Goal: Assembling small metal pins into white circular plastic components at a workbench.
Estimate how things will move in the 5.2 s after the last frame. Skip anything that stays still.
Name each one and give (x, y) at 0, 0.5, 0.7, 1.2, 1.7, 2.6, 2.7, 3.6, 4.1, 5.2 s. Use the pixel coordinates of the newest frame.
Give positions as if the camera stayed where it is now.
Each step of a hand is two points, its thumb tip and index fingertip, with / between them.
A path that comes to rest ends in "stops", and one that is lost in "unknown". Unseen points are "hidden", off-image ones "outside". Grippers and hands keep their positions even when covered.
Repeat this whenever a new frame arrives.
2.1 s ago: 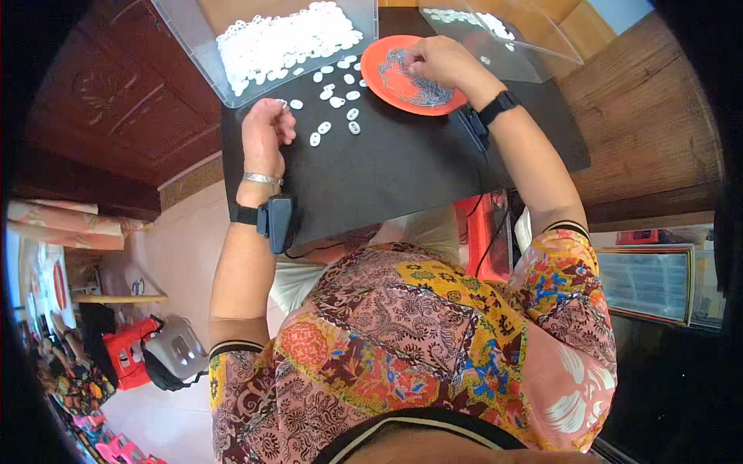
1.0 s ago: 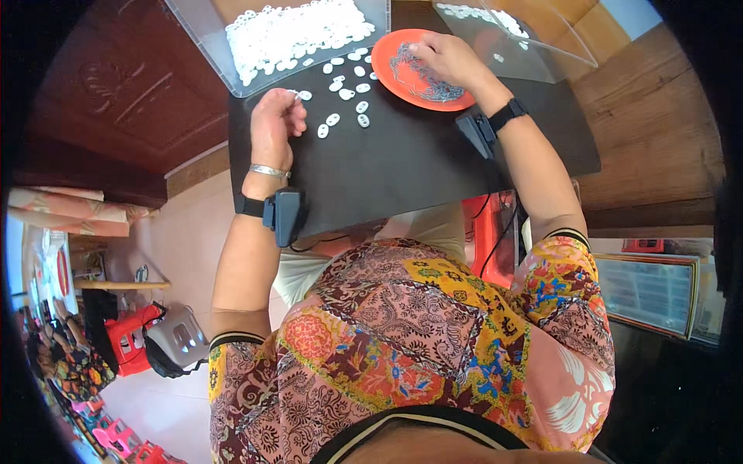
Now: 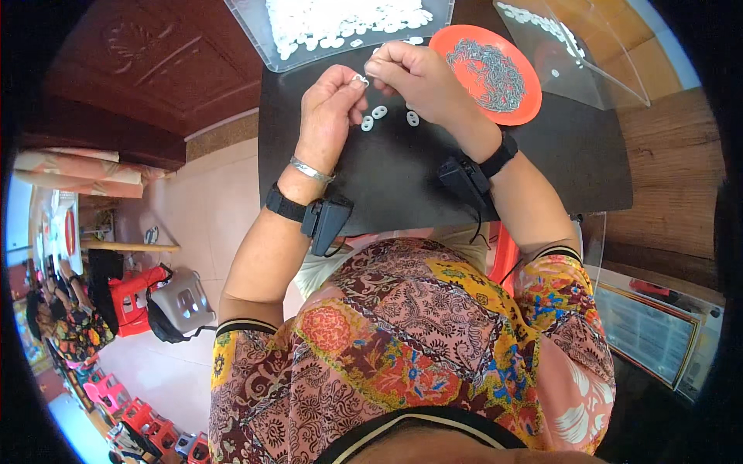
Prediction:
white oval plastic piece: (360, 80) (362, 81) (363, 82) (363, 84) (361, 83) (327, 70) (327, 72) (333, 72) (338, 74) (356, 87)
small metal pin: (367, 75) (368, 77) (368, 79) (367, 80) (353, 73) (329, 63) (331, 66) (335, 65) (340, 66) (362, 84)
white oval plastic piece: (367, 123) (367, 123) (367, 123) (367, 123) (367, 123) (363, 120) (365, 116) (356, 83) (360, 88) (369, 76)
left hand: (359, 81)/(364, 88) (359, 83)/(364, 91) (361, 84)/(365, 92) (361, 85)/(365, 93) (358, 85)/(365, 95) (317, 70)/(328, 79) (320, 73)/(330, 81) (324, 73)/(336, 80) (327, 74)/(339, 80) (355, 89)/(360, 97)
right hand: (371, 68)/(378, 81) (374, 71)/(385, 83) (371, 74)/(383, 85) (369, 74)/(381, 86) (364, 75)/(374, 81) (368, 128)/(369, 119) (368, 117)/(369, 107) (363, 89)/(355, 76) (361, 93)/(352, 84) (377, 76)/(364, 67)

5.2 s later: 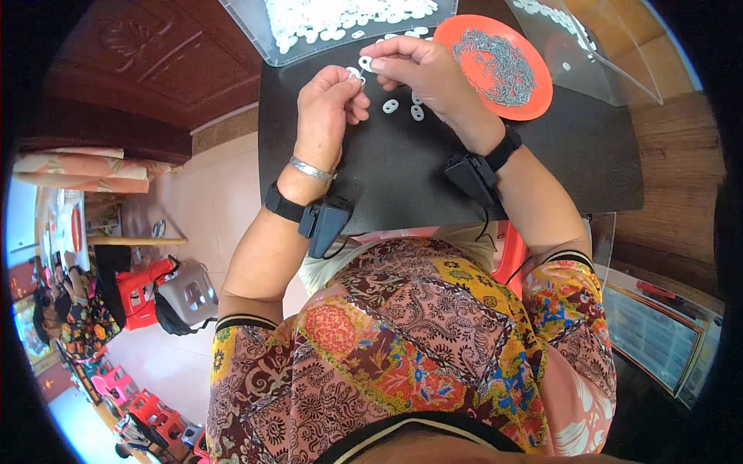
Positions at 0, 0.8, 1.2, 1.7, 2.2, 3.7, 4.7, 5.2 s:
left hand: (355, 78)/(360, 86) (354, 77)/(359, 85) (350, 75)/(356, 84) (339, 68)/(360, 80) (342, 66)/(363, 80) (335, 65)/(349, 76) (334, 61)/(344, 75) (339, 60)/(349, 72)
right hand: (376, 64)/(364, 55) (372, 65)/(361, 57) (364, 76)/(356, 63) (362, 85)/(352, 64) (360, 89)/(353, 65) (352, 91)/(349, 61) outside (401, 68)/(410, 63)

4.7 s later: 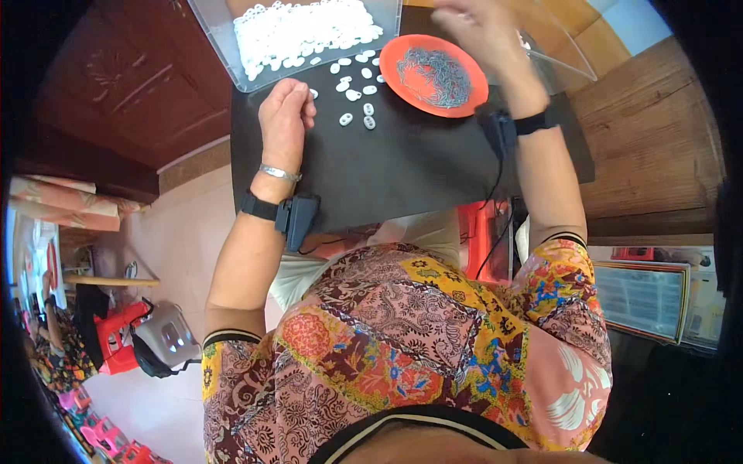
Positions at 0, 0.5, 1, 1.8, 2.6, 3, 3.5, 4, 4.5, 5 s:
white oval plastic piece: (353, 94) (353, 94) (349, 84) (339, 98) (338, 97) (338, 98) (329, 96) (329, 95) (326, 96) (334, 93)
left hand: (302, 85)/(311, 97) (307, 83)/(316, 94) (327, 91)/(336, 94) (333, 92)/(343, 106) (336, 101)/(339, 110) (333, 100)/(335, 109) (327, 97)/(329, 106) (327, 96)/(329, 106) (325, 97)/(326, 106) (331, 94)/(334, 101)
right hand: (443, 17)/(439, 4) (362, 90)/(369, 85) (358, 84)/(364, 83) (347, 94)/(345, 89) (346, 98)/(347, 95) (386, 60)/(387, 56) (422, 68)/(424, 68) (430, 61)/(435, 61) (427, 64)/(432, 70) (352, 77)/(348, 75)

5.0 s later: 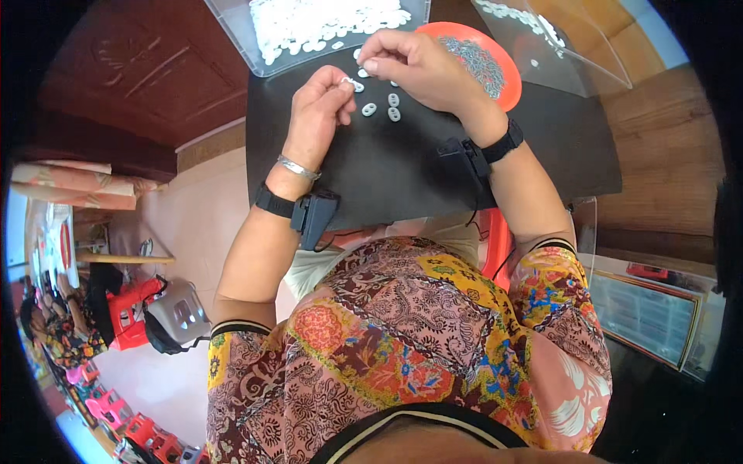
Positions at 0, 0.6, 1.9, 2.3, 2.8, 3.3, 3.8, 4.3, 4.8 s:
white oval plastic piece: (351, 82) (356, 86) (321, 71) (324, 73) (334, 77) (348, 85) (348, 87) stops
small metal pin: (361, 67) (361, 81) (325, 64) (327, 66) (335, 69) (348, 78) (349, 81) stops
white oval plastic piece: (369, 109) (369, 109) (369, 109) (359, 97) (354, 86) (360, 65) (355, 70) stops
left hand: (347, 83)/(351, 91) (352, 88)/(355, 96) (319, 71)/(324, 79) (321, 74)/(326, 84) (325, 76)/(336, 83) (340, 86)/(346, 93) (345, 89)/(350, 94) unknown
right hand: (370, 66)/(366, 64) (370, 78)/(368, 78) (368, 113)/(367, 100) (362, 92)/(360, 88) (360, 83)/(350, 81) (369, 64)/(359, 60) (364, 69)/(357, 64) (360, 78)/(354, 70) (364, 77)/(358, 71)

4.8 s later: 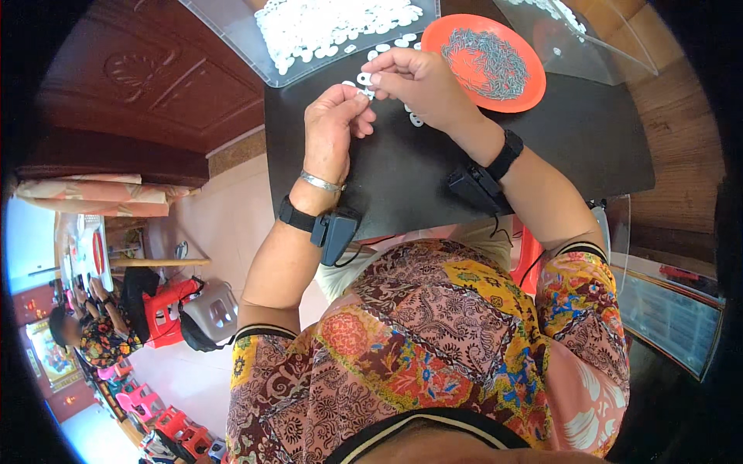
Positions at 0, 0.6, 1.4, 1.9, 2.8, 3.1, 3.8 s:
white oval plastic piece: (366, 79) (361, 84) (361, 82) (364, 90) stops
left hand: (362, 95)/(368, 100) (359, 94)/(366, 99) (345, 87)/(359, 92) (351, 88)/(361, 98) stops
right hand: (374, 80)/(368, 75) (372, 83)/(365, 79) (370, 97)/(362, 79) (363, 110)/(357, 87) (366, 111)/(362, 94) (362, 111)/(353, 87) (363, 116)/(354, 89)

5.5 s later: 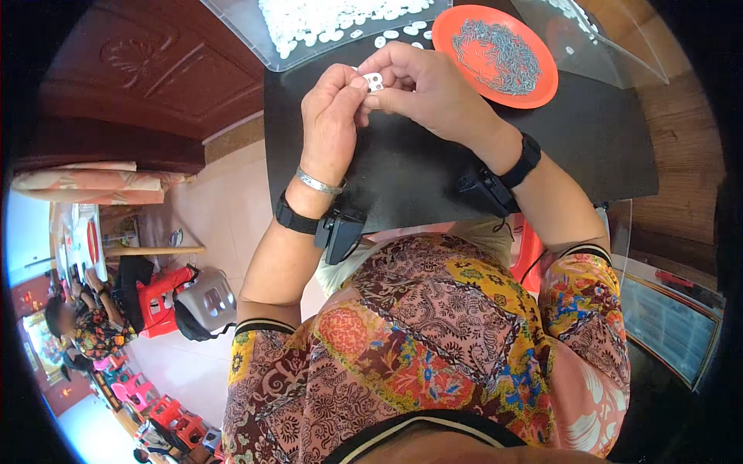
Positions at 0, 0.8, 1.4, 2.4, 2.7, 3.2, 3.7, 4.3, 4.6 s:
white oval plastic piece: (373, 86) (372, 86) (372, 87) (368, 83) (365, 83) (367, 89) (371, 84) (427, 7) hidden
white oval plastic piece: (373, 78) (372, 80) (372, 81) (367, 77) (364, 76) (366, 84) (370, 80) (427, 3) hidden
left hand: (360, 79)/(366, 92) (353, 77)/(369, 91) (357, 79)/(370, 91) (352, 79)/(367, 89) (348, 75)/(363, 89) (349, 80)/(366, 94) (351, 75)/(366, 89) (348, 78)/(356, 89) (311, 64)/(322, 70)
right hand: (372, 97)/(365, 76) (373, 95)/(364, 74) (374, 97)/(364, 76) (368, 95)/(359, 74) (367, 91)/(359, 71) (365, 97)/(363, 82) (372, 88)/(371, 79) (437, 14)/outside outside

